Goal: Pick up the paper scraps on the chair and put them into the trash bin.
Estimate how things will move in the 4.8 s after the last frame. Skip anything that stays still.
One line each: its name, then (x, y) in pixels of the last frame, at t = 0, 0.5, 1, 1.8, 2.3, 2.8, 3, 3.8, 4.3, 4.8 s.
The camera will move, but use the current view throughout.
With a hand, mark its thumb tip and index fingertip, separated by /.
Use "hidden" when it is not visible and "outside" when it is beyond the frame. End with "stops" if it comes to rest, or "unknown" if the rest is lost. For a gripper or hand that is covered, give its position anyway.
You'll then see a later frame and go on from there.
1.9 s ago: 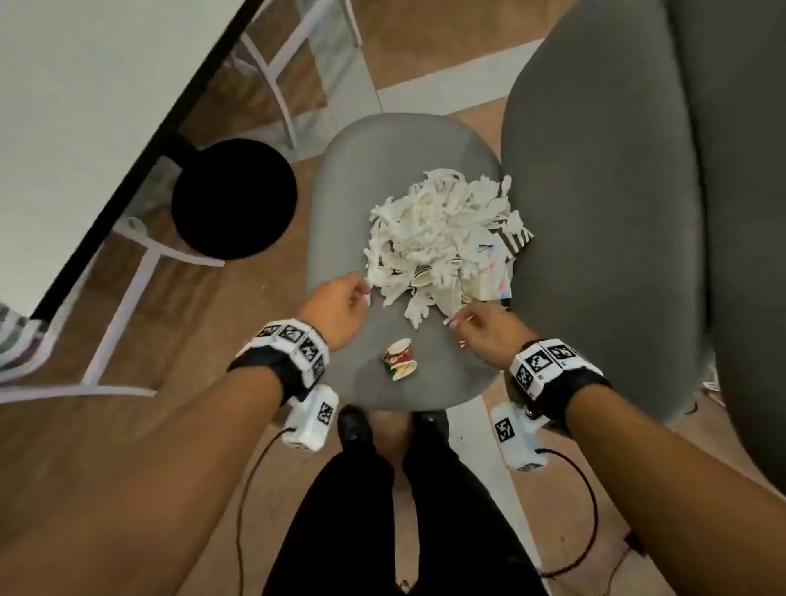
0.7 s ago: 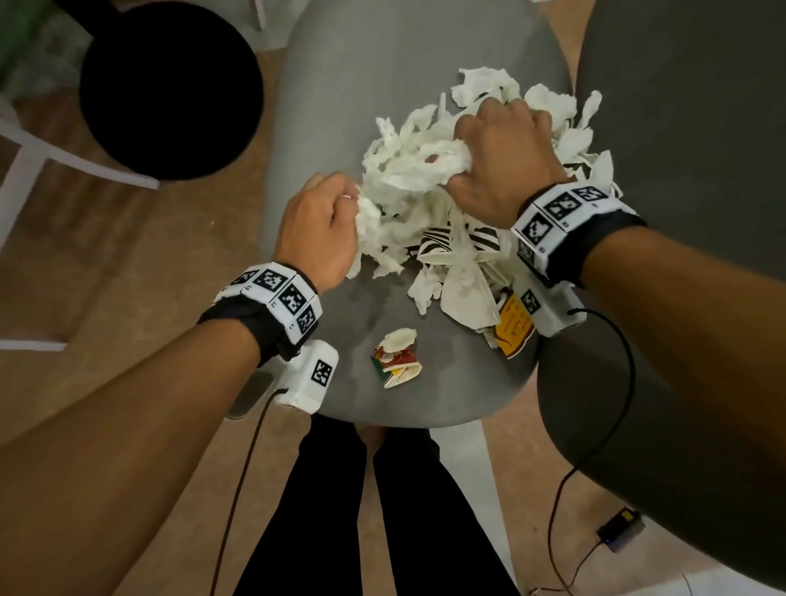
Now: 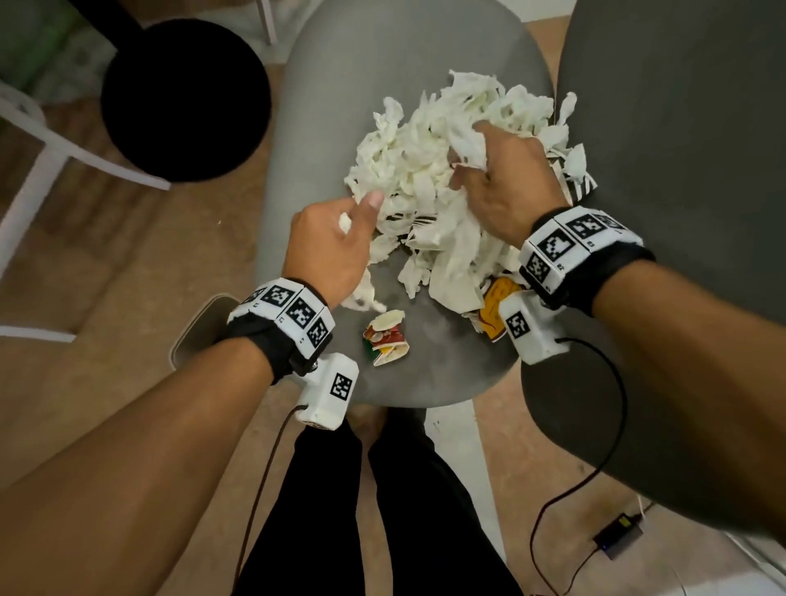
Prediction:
small wad of white paper scraps: (352, 256) (209, 333) (167, 388) (197, 358) hidden hidden hidden hidden hidden hidden
handful of white paper scraps: (468, 147) (257, 257) (186, 353) (181, 357) hidden hidden hidden hidden hidden hidden
small wad of white paper scraps: hidden hidden hidden hidden hidden (396, 130) (395, 120) (365, 161) (254, 222) (157, 363)
handful of white paper scraps: hidden hidden hidden hidden hidden (482, 173) (483, 156) (467, 148) (336, 176) (184, 326)
left hand: (377, 190)/(348, 245) (197, 274)/(210, 317) (170, 394)/(167, 380) (172, 334)/(173, 329) (374, 164)/(378, 150) (381, 130)/(389, 128) (382, 116)/(375, 128) (374, 158)/(363, 170) (257, 203)/(265, 253) (159, 350)/(170, 357)
right hand: (465, 162)/(462, 162) (249, 246)/(271, 281) (199, 366)/(193, 337) (182, 327)/(182, 311) (416, 166)/(406, 160) (482, 188)/(479, 164) (483, 162)/(489, 170) (447, 141)/(469, 173) (325, 158)/(364, 209) (178, 346)/(182, 321)

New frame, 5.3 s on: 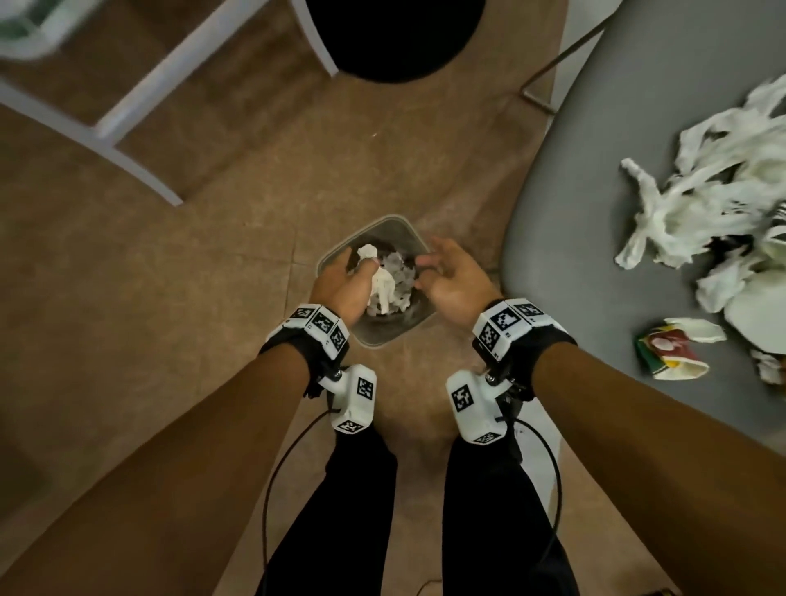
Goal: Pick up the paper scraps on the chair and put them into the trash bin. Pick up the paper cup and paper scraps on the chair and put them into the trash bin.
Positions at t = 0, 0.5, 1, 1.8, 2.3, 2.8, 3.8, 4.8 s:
crushed red and green paper cup: (678, 349) (678, 349) (670, 328) (687, 302) (381, 272) hidden hidden hidden
flattened white paper cup: (760, 313) (765, 314) (771, 316) (760, 279) (442, 233) hidden hidden hidden
left hand: (380, 257)/(368, 253) (660, 275)/(641, 261) (689, 336)/(675, 307) (719, 313)/(690, 269) (413, 272)/(390, 261) (391, 285)/(371, 266) (687, 220)/(691, 204) (670, 211)/(666, 224)
right hand: (416, 276)/(419, 242) (729, 228)/(692, 216) outside outside (446, 234)/(459, 240) (464, 249)/(466, 250) outside outside

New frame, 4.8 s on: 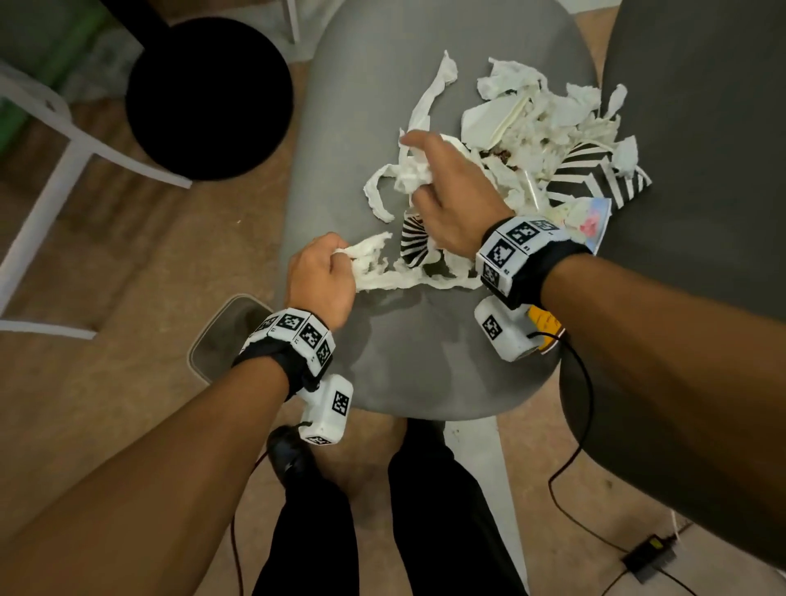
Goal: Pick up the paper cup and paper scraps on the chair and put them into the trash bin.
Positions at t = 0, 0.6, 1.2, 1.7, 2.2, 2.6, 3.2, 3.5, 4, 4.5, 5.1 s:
zebra-patterned paper cup: (415, 240) (415, 240) (415, 240) (415, 240) (415, 240) (415, 240) (388, 223) (369, 238) (218, 304) (197, 352) hidden
black and white striped paper cup: (477, 223) (477, 223) (477, 223) (477, 223) (477, 223) (460, 223) (447, 238) (432, 238) (227, 296) (196, 368) hidden
small wad of white paper scraps: (360, 256) (319, 283) (166, 347) (194, 361) hidden hidden hidden hidden hidden hidden hidden
handful of white paper scraps: (414, 173) (357, 210) (210, 343) (208, 366) hidden hidden hidden hidden hidden hidden hidden
left hand: (335, 255)/(349, 260) (307, 295)/(313, 301) (173, 353)/(176, 359) (191, 361)/(178, 341) (265, 272)/(278, 266) (408, 228)/(406, 182) (402, 243)/(374, 187) (372, 257)/(335, 205) (188, 324)/(182, 299) (180, 376)/(169, 360) (277, 275)/(287, 258)
right hand: (422, 187)/(409, 154) (349, 213)/(358, 233) (176, 349)/(204, 340) (206, 356)/(206, 337) (348, 267)/(324, 270) (471, 221)/(462, 205) (465, 251)/(456, 195) (433, 236)/(435, 218) (236, 278)/(239, 256) (222, 358)/(221, 355) (349, 264)/(339, 256)

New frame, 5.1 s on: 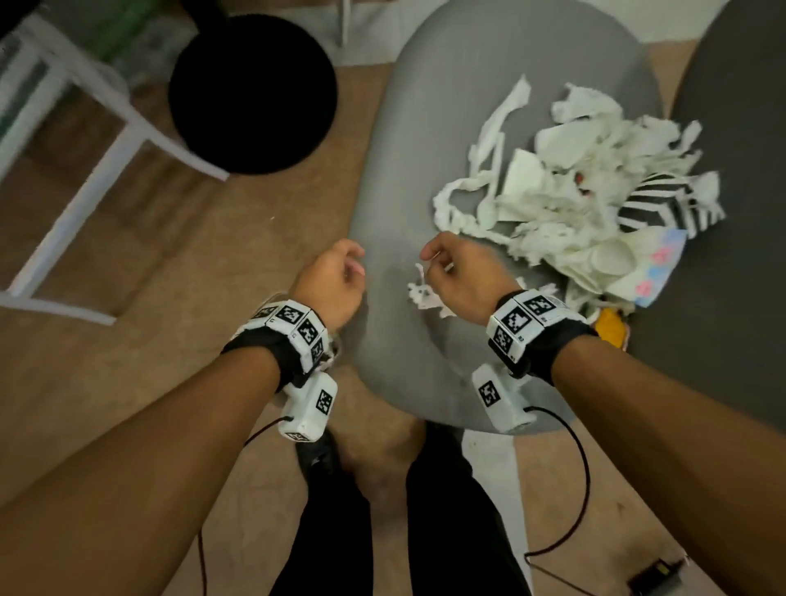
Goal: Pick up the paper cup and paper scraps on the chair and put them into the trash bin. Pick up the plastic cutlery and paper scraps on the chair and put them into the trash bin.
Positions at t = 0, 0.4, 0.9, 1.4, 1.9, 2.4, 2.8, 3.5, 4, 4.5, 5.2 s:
small wad of white paper scraps: hidden hidden (495, 235) (495, 214) (476, 223) (448, 253) (423, 278) (396, 294) (269, 326) (255, 348) hidden
handful of white paper scraps: hidden hidden (592, 178) (604, 169) (584, 179) (545, 226) (513, 243) (416, 264) (285, 343) (277, 330) hidden
left hand: (356, 274)/(365, 258) (547, 253)/(576, 219) (496, 245)/(490, 228) (494, 212)/(484, 218) (500, 202)/(474, 237) (460, 245)/(451, 259) (402, 276)/(428, 277) (395, 298)/(419, 283) (292, 337)/(297, 344) (265, 356)/(252, 328) (333, 305)/(341, 297)
right hand: (435, 269)/(422, 261) (614, 188)/(604, 177) (593, 197)/(597, 167) (602, 177)/(612, 162) (576, 184)/(592, 210) (548, 222)/(535, 240) (507, 235)/(493, 235) (434, 259)/(422, 257) (293, 340)/(290, 345) (257, 354)/(289, 321) (371, 295)/(359, 271)

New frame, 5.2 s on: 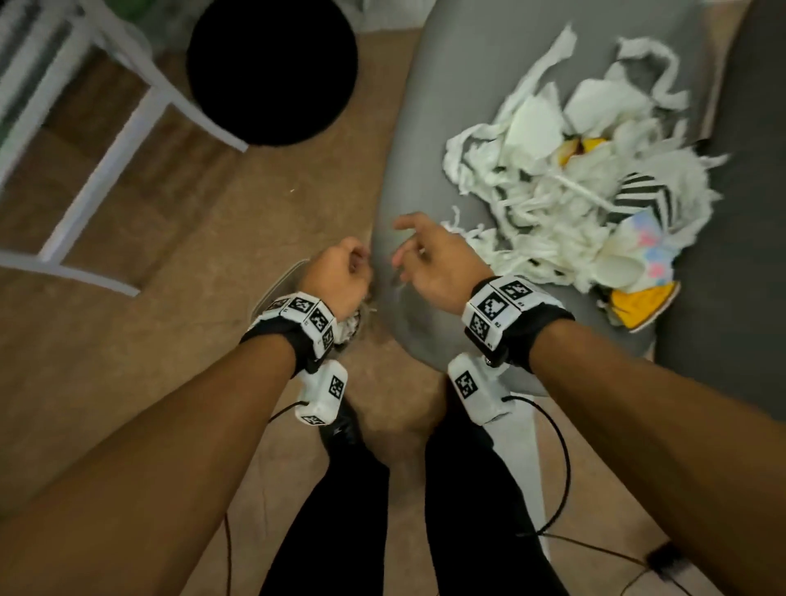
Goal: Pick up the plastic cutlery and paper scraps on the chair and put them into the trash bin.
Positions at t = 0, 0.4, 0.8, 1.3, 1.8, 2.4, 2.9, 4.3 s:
pink and blue floral paper cup: (634, 253) hidden hidden hidden (648, 207) (456, 235) (302, 304) hidden
small wad of white paper scraps: hidden hidden hidden (569, 208) (513, 190) (346, 268) (249, 307) hidden
left hand: (363, 266)/(370, 259) (534, 287)/(557, 240) (533, 219)/(513, 235) (580, 209)/(562, 211) (516, 194)/(508, 191) (351, 241)/(345, 274) (251, 297)/(260, 299) (528, 245)/(541, 194)
right hand: (406, 252)/(392, 228) (624, 232)/(612, 215) (632, 275)/(631, 225) (636, 241)/(646, 198) (619, 212)/(630, 165) (435, 243)/(442, 198) (290, 314)/(304, 284) (593, 210)/(577, 182)

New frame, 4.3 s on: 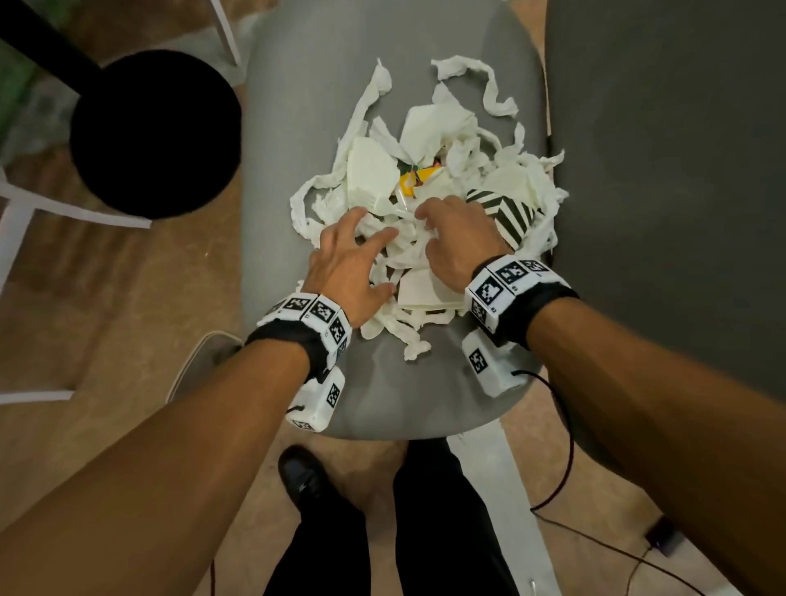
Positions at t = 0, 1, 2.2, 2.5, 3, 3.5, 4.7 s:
white plastic fork: hidden (393, 194) (178, 380) hidden hidden hidden hidden
folded white paper cup: (371, 173) (371, 173) (371, 173) (371, 173) (371, 173) (371, 173) (310, 223)
small wad of white paper scraps: (372, 234) (318, 262) (67, 437) (94, 446) (162, 419) hidden hidden
handful of white paper scraps: hidden hidden hidden hidden hidden (441, 199) (425, 176)
left hand: (391, 287)/(391, 233) (323, 267)/(321, 241) (117, 403)/(121, 412) (161, 404)/(152, 415) (167, 387)/(164, 372) (345, 233)/(344, 190) (334, 253)/(294, 197)
right hand: (440, 240)/(422, 213) (420, 219)/(414, 204) (188, 401)/(203, 386) (163, 437)/(191, 432) (194, 387)/(189, 397) (418, 241)/(416, 248) (450, 194)/(439, 169)

